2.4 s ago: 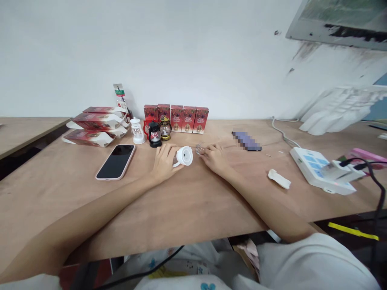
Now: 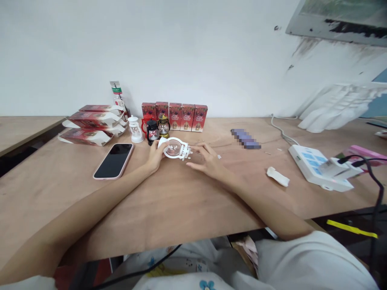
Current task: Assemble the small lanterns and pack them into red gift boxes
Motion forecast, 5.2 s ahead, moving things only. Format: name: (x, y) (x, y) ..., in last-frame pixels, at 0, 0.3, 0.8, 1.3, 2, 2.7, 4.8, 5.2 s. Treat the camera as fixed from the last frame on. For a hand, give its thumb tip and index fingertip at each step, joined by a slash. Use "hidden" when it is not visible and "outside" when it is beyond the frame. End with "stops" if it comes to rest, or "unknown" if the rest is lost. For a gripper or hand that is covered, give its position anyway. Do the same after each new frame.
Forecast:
white mini lantern: (174, 149) (176, 150) (176, 150) (178, 152) (177, 150) (176, 149) (166, 153) (166, 153)
red gift box: (85, 137) (85, 137) (85, 137) (85, 137) (85, 137) (85, 137) (86, 143) (77, 140)
left hand: (168, 142)/(164, 142) (172, 144)/(168, 143) (172, 144)/(168, 144) (171, 142)/(172, 144) (169, 142)/(171, 144) (167, 141)/(172, 142) (89, 150)/(91, 138) (95, 146)/(77, 133)
right hand: (188, 163)/(189, 149) (188, 161)/(190, 146) (187, 161)/(189, 146) (186, 163)/(189, 147) (187, 162)/(188, 146) (187, 160)/(187, 145) (185, 172)/(182, 175) (186, 169)/(181, 171)

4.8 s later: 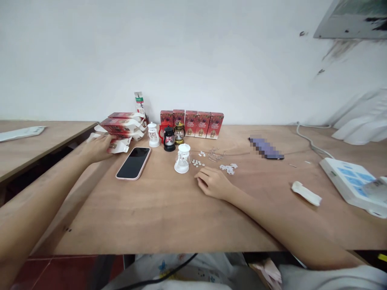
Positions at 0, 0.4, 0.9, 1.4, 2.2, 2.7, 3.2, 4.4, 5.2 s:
red gift box: (112, 144) (108, 142) (155, 175) (160, 188) (158, 184) (157, 186) (157, 188) (160, 188) (162, 187)
left hand: (114, 151)/(116, 140) (120, 148)/(107, 136) (170, 180)/(174, 183) (183, 209)/(188, 198) (175, 194)/(178, 183) (171, 195)/(176, 179) (175, 202)/(179, 192) (179, 202)/(181, 196) (183, 201)/(185, 189)
right hand: (199, 178)/(196, 181) (200, 174)/(195, 176) (189, 187)/(185, 173) (195, 185)/(197, 191) (187, 193)/(183, 178) (199, 191)/(192, 186) (184, 203)/(183, 194) (180, 200)/(187, 193) (180, 204)/(185, 185)

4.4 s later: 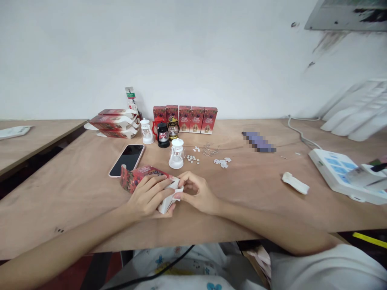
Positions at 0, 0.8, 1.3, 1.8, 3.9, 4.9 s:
red gift box: (151, 184) (152, 184) (169, 177) (153, 155) (176, 167) (177, 166)
left hand: (173, 198)/(174, 192) (176, 197)/(178, 185) (172, 220)/(174, 195) (158, 169)/(141, 142) unknown
right hand: (173, 196)/(180, 189) (173, 200)/(179, 181) (172, 205)/(166, 190) (185, 162)/(178, 149) (180, 144)/(172, 118) (174, 153)/(158, 146)

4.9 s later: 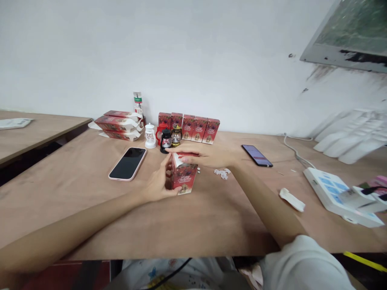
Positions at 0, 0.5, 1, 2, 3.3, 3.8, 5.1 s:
red gift box: (183, 173) (181, 175) (218, 133) (223, 127) stops
black mini lantern: (166, 141) (166, 141) (166, 141) (166, 141) (166, 141) (164, 139) (206, 157)
right hand: (181, 160)/(165, 151) (176, 177)/(162, 153) (221, 140)/(214, 116) (224, 131)/(221, 121) (158, 139)/(147, 145) (156, 141)/(153, 142) (194, 165)/(202, 154)

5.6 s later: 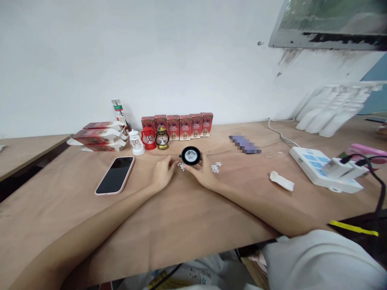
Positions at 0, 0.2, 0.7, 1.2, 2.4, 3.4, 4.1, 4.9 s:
black mini lantern: (190, 156) (189, 158) (187, 161) (187, 165) (191, 159) (188, 165) stops
left hand: (177, 163)/(178, 166) (177, 151)/(175, 153) (187, 154)/(185, 152) (188, 163)/(189, 165) unknown

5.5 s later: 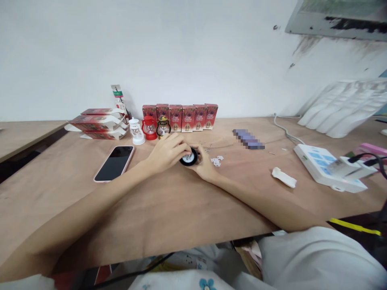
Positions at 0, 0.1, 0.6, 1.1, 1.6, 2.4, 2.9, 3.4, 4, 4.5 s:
black mini lantern: (189, 156) (189, 156) (188, 157) (189, 157) (192, 153) (218, 133) (205, 146) (183, 168) (178, 175) (178, 175)
left hand: (191, 153)/(187, 153) (190, 153)/(187, 154) (190, 153)/(188, 154) (188, 155)/(189, 155) (186, 160)/(192, 154) (208, 166)/(209, 160) (191, 166)/(193, 167) (170, 181)/(173, 181) stops
right hand: (182, 164)/(186, 148) (182, 164)/(186, 148) (182, 163)/(186, 150) (182, 164)/(186, 148) (184, 160)/(189, 148) (212, 141)/(220, 132) (197, 151)/(207, 137) (178, 173)/(182, 158) (174, 182)/(176, 166) (173, 183)/(175, 166)

